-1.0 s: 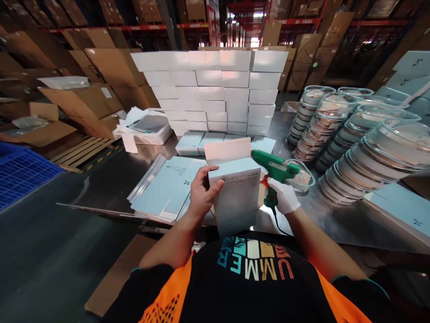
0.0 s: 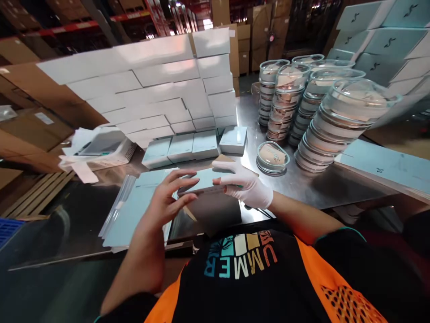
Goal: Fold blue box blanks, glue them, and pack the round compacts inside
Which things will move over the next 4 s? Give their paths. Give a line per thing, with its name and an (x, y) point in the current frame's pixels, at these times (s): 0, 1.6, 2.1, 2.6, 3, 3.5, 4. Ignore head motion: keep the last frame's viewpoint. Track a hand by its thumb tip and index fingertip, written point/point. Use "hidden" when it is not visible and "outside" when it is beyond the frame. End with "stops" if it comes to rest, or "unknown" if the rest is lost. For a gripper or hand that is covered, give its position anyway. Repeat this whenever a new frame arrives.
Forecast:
green hot glue gun: (242, 188) (242, 188) (233, 178) (274, 184) (282, 169) (258, 171) (267, 177)
light blue folding box: (210, 193) (214, 193) (166, 210) (207, 190) (225, 185) (222, 183) (224, 189)
left hand: (202, 196)/(200, 184) (209, 210)/(202, 198) (168, 230)/(155, 220) (191, 196)/(190, 184) (213, 186)/(210, 177) (224, 191)/(217, 180) (210, 190)/(209, 181)
right hand: (217, 192)/(206, 184) (227, 186)/(222, 179) (241, 191)/(244, 175) (281, 199)/(282, 188) (273, 182)/(268, 179) (253, 185)/(259, 186) (270, 168)/(271, 175)

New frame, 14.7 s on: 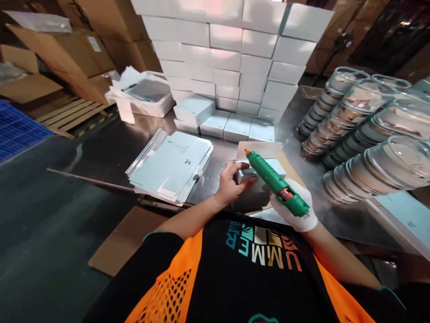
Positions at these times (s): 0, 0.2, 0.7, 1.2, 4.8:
green hot glue gun: (275, 182) (275, 176) (290, 187) (295, 183) (295, 183)
light blue folding box: (259, 175) (254, 176) (251, 175) (246, 179) (220, 111)
left hand: (254, 177)/(248, 167) (254, 179)/(247, 168) (246, 167)/(242, 160) (247, 179)/(241, 168) unknown
right hand: (270, 194)/(274, 194) (273, 188)/(277, 189) (293, 179)/(291, 183) (271, 174)/(271, 171) (249, 178)/(244, 171)

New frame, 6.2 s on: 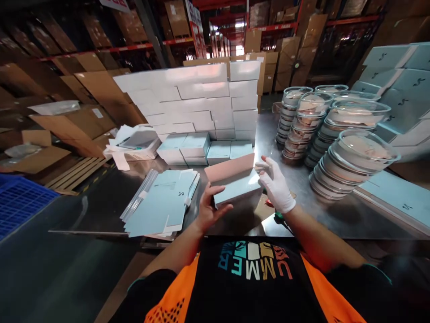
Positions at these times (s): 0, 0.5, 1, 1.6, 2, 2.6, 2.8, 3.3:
green hot glue gun: (279, 216) (277, 202) (273, 184) (283, 174) (289, 195) stops
light blue folding box: (233, 190) (231, 193) (235, 189) (239, 192) (246, 196) (248, 191) (252, 193) (239, 177)
round clear-lidded container: (366, 149) (366, 149) (366, 149) (366, 149) (366, 149) (366, 149) (366, 149) (375, 136)
left hand: (229, 204)/(221, 187) (213, 181)/(212, 173) (232, 183)/(224, 173) (228, 184)/(222, 174) (230, 184)/(227, 175) (238, 199)/(241, 184) (237, 193)/(237, 161) (225, 202)/(214, 179)

